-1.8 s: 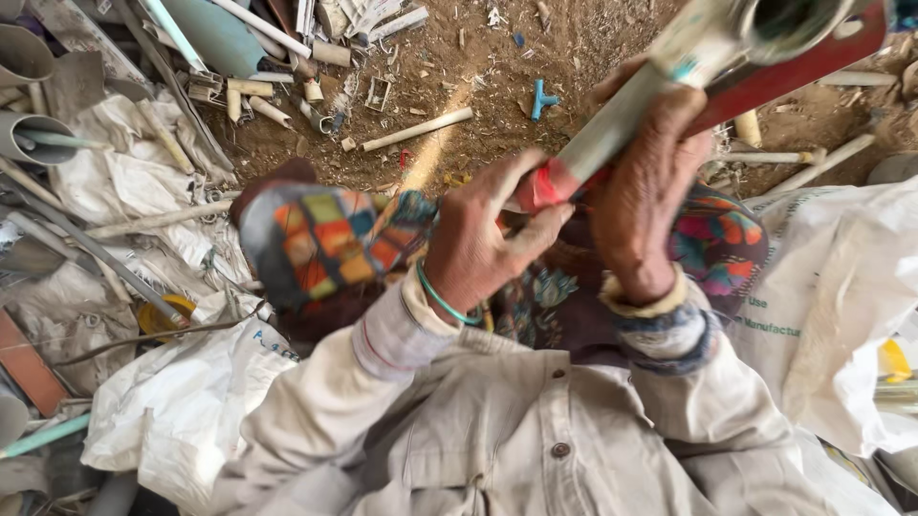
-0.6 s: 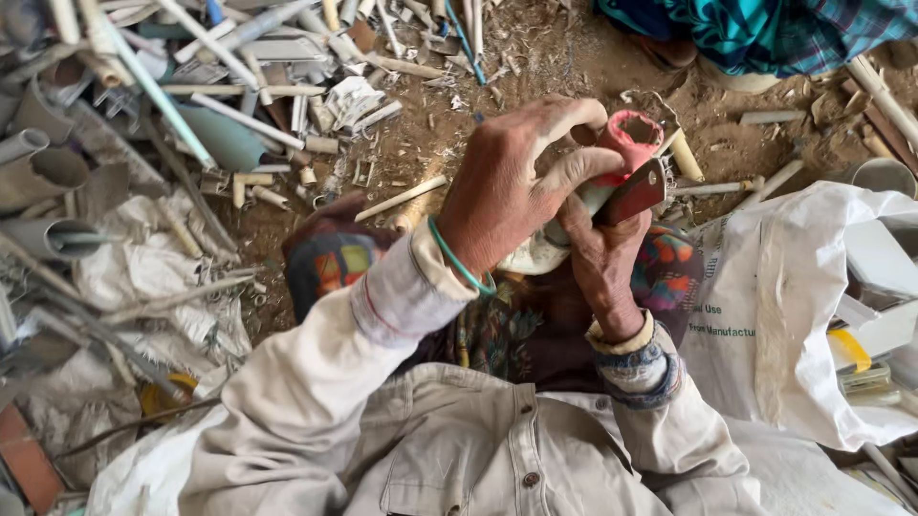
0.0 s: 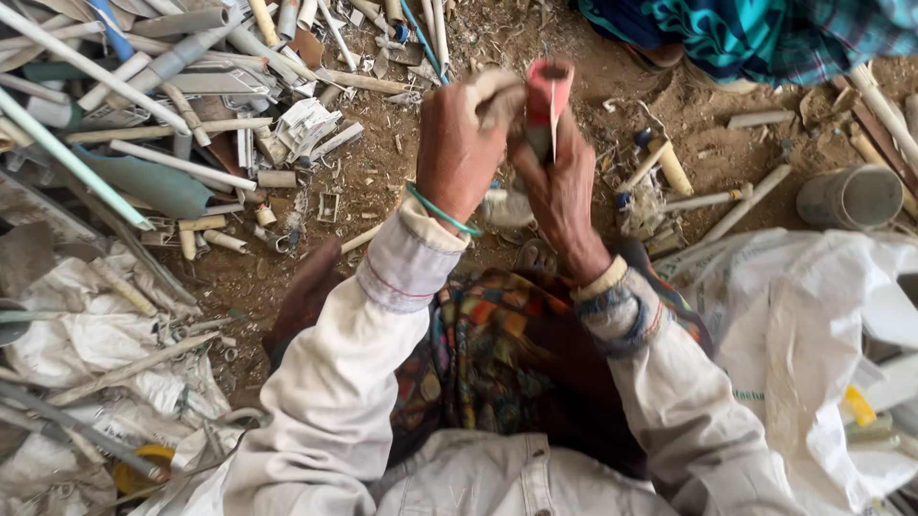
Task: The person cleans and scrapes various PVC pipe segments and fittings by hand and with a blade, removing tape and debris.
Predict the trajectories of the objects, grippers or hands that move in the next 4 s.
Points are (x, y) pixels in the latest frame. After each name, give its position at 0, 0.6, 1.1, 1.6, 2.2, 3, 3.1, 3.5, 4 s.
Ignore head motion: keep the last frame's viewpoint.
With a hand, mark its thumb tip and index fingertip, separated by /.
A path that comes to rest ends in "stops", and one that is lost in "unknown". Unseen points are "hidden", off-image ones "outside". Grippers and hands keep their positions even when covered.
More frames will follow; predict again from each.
grey PVC pipe with red tape and white elbow: (538, 139) (533, 110) (531, 106) (541, 105) (547, 149) (542, 132) (542, 134) (533, 124) (528, 115)
long red blade with taped handle: (554, 122) (542, 117) (567, 88) (561, 106) (576, 93) (574, 89) (573, 89) (566, 86) (574, 68)
left hand: (519, 83)/(526, 76) (518, 81)/(518, 81) (486, 47)/(501, 44) (504, 76)/(511, 69) (494, 73)/(500, 84) (523, 62)/(512, 39) (512, 71)/(508, 50) (517, 77)/(510, 39) (507, 25)/(503, 12)
right hand: (517, 138)/(537, 98) (507, 118)/(526, 77) (510, 102)/(502, 86) (511, 102)/(519, 65) (546, 138)/(513, 134) (523, 107)/(519, 96) (513, 107)/(518, 106) (516, 80)/(518, 79) (536, 61)/(516, 74)

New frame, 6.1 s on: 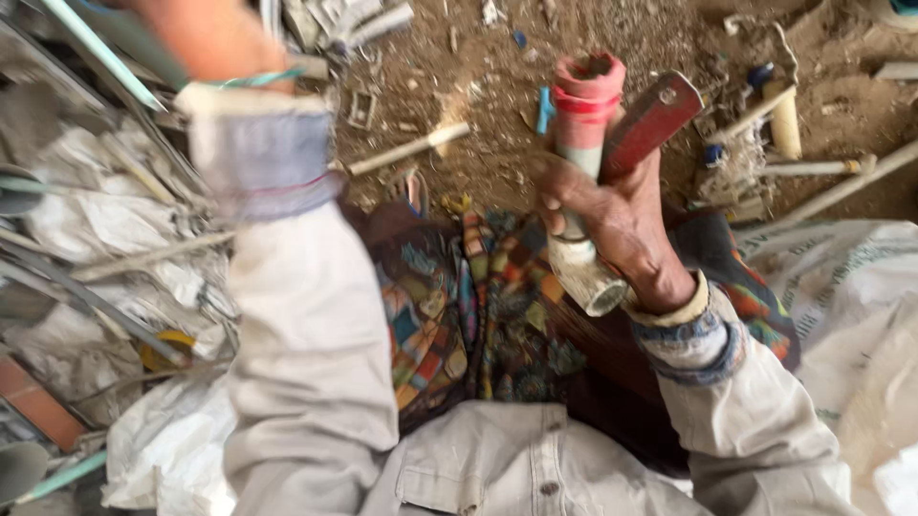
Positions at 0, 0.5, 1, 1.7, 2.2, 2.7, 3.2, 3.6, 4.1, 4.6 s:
grey PVC pipe with red tape and white elbow: (579, 179) (588, 131) (581, 129) (564, 137) (563, 138) (549, 140) (553, 133) (578, 133) (593, 127) (574, 97)
long red blade with taped handle: (631, 146) (641, 92) (630, 92) (577, 98) (572, 99) (557, 129) (552, 114) (635, 75) (678, 59) (639, 85)
right hand: (538, 164)/(548, 144) (552, 97)/(562, 93) (547, 94)/(554, 94) (522, 125)/(540, 77) (519, 121)/(538, 88) (529, 136)/(560, 98) (527, 134)/(563, 101) (562, 81)/(574, 60) (629, 39)/(607, 54) (690, 15)/(585, 17)

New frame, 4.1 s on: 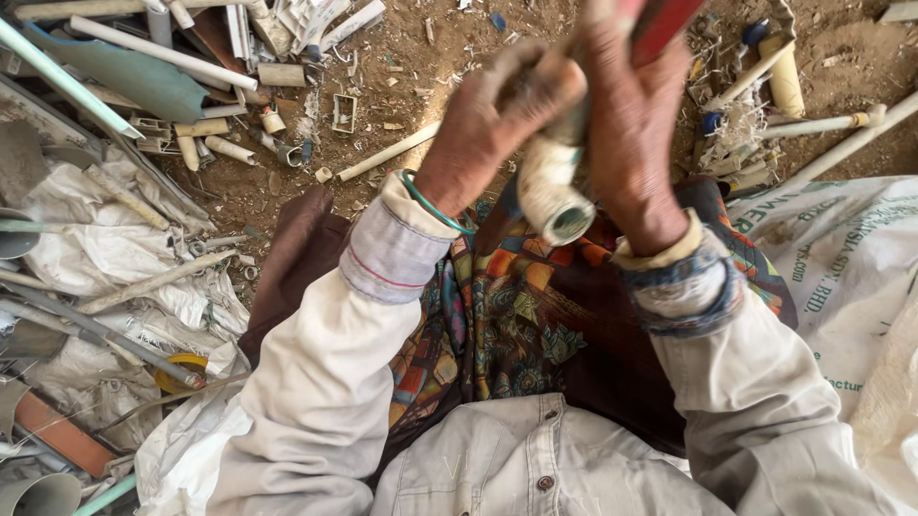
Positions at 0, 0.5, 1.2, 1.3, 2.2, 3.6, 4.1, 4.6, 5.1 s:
grey PVC pipe with red tape and white elbow: (571, 115) (548, 85) (431, 7) outside (467, 24) (512, 76) (493, 68) (486, 73) (494, 75)
long red blade with taped handle: (653, 36) (608, 68) (654, 73) (561, 110) outside (581, 3) (556, 11) (549, 20) (556, 23)
left hand: (549, 101)/(554, 47) (562, 159)/(570, 134) (455, 42)/(472, 53) (448, 27)/(464, 42) (494, 15)/(495, 43) (516, 12)/(545, 25) outside/(523, 45) outside/(513, 18) (475, 0)/(512, 47)
right hand: (598, 19)/(580, 37) outside/(550, 0) outside (577, 57)/(558, 64) (537, 32)/(521, 61) (571, 31)/(564, 59) (550, 57)/(553, 68) stops

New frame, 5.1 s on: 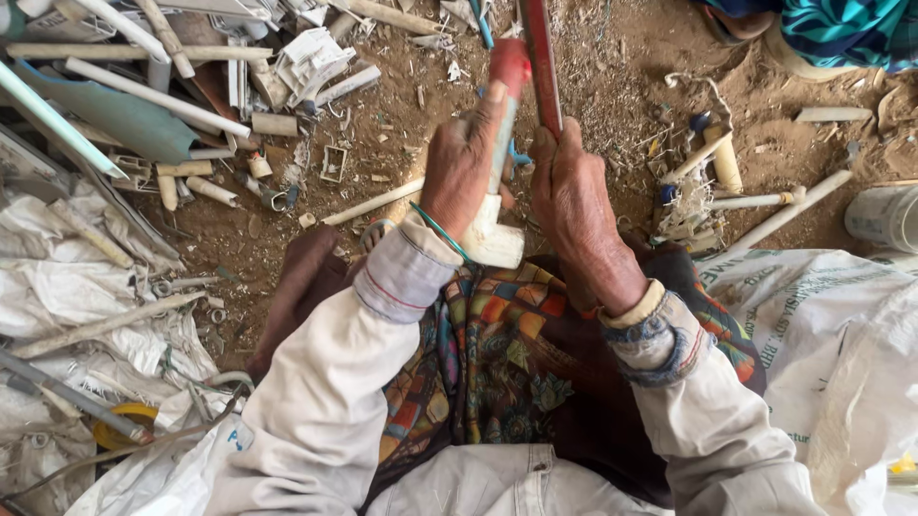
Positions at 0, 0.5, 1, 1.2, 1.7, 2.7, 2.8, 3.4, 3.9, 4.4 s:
grey PVC pipe with red tape and white elbow: (496, 149) (473, 136) (505, 166) (467, 141) (500, 178) (557, 173) (564, 167) (540, 149) (506, 69) (676, 90)
long red blade with taped handle: (549, 112) (529, 123) (552, 117) (523, 132) (549, 124) (627, 150) (630, 148) (632, 142) (572, 173) (658, 137)
left hand: (489, 90)/(510, 126) (461, 87)/(493, 117) (494, 108)/(510, 161) (459, 92)/(496, 125) (491, 124)/(509, 172) (555, 139)/(565, 154) (556, 146)/(571, 129) (546, 178)/(539, 149) (531, 84)/(513, 56) (601, 183)/(576, 104)
right hand: (540, 143)/(543, 150) (529, 165)/(536, 158) (545, 144)/(542, 154) (538, 166)/(537, 161) (539, 150)/(544, 154) (587, 136)/(585, 118) (587, 134)/(590, 119) (605, 124)/(593, 127) (612, 116)/(557, 121) (730, 79)/(676, 65)

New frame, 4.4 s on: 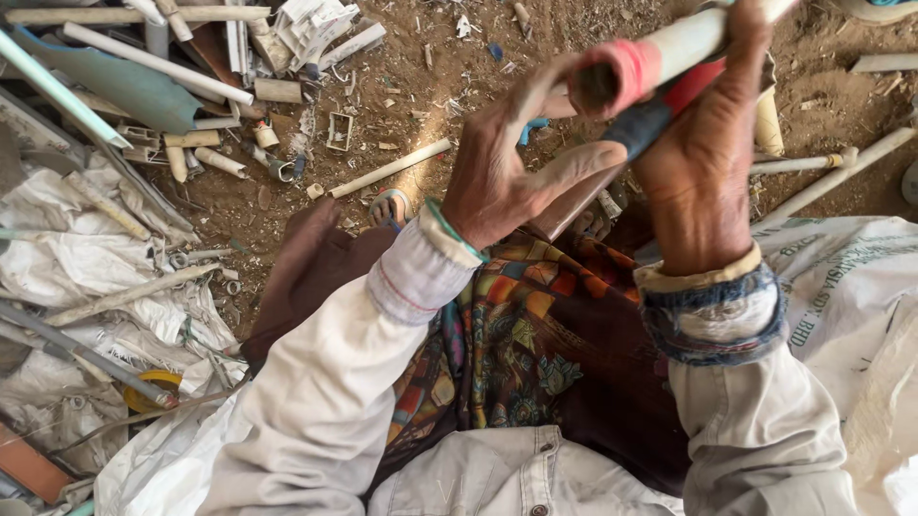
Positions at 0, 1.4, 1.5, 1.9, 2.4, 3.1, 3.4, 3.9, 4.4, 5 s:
grey PVC pipe with red tape and white elbow: (696, 40) (643, 81) (639, 82) (622, 93) (648, 75) (628, 85) (608, 89) (639, 74) (623, 66) (616, 77)
long red blade with taped handle: (674, 97) (566, 171) (589, 154) (703, 75) (709, 72) (718, 69) (689, 73) (683, 70) (678, 67) (671, 76)
left hand: (605, 154)/(575, 64) (585, 168)/(585, 103) (579, 165)/(578, 104) (565, 168)/(579, 106) (557, 144)/(575, 94) (571, 149)/(578, 105) (552, 149)/(567, 109) (573, 131)/(574, 119) (551, 138)/(560, 146) (543, 138)/(549, 157)
right hand: (760, 22)/(698, 10) (692, 39)/(674, 67) (690, 42)/(673, 70) (669, 47)/(675, 65) (704, 48)/(702, 43) (683, 46)/(682, 66) (667, 44)/(674, 61) (692, 37)/(704, 42) (596, 56)/(703, 6) (584, 66)/(710, 11)

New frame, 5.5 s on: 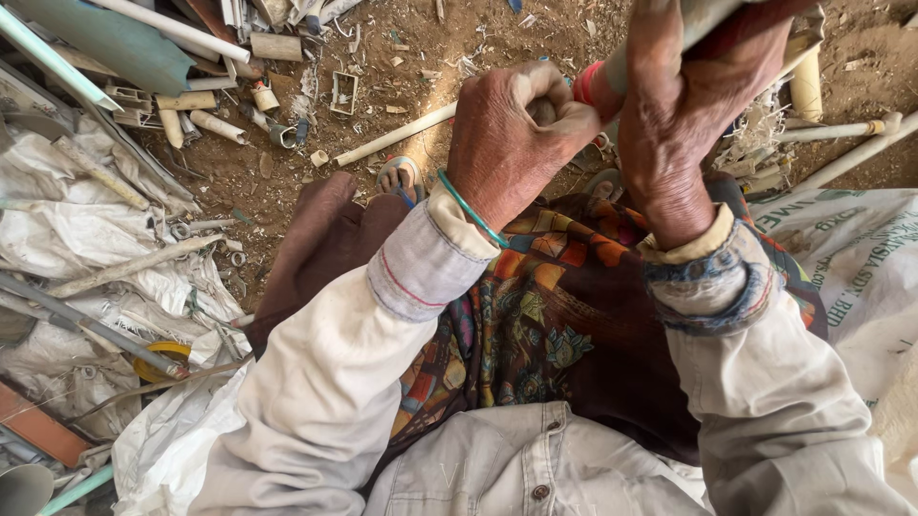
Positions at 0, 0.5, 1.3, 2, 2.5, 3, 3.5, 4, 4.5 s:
grey PVC pipe with red tape and white elbow: (667, 40) (674, 26) (678, 53) (690, 42) (694, 47) (696, 49) (728, 43) (728, 44) hidden
long red blade with taped handle: (739, 29) (745, 40) (755, 57) hidden hidden (631, 89) (655, 74) (653, 69) hidden
left hand: (580, 111)/(562, 125) (606, 90)/(583, 126) (586, 115)/(575, 139) (629, 112)/(617, 140) (645, 120)/(633, 148) (666, 147)/(658, 170) (636, 118)/(656, 156) (658, 125)/(645, 130) (607, 115)/(609, 114)
right hand: (677, 11)/outside (714, 4)/outside (712, 29)/(721, 22) outside/(724, 10) outside/(719, 22) outside/(696, 18) outside/(726, 14) (826, 3)/(732, 28) unknown

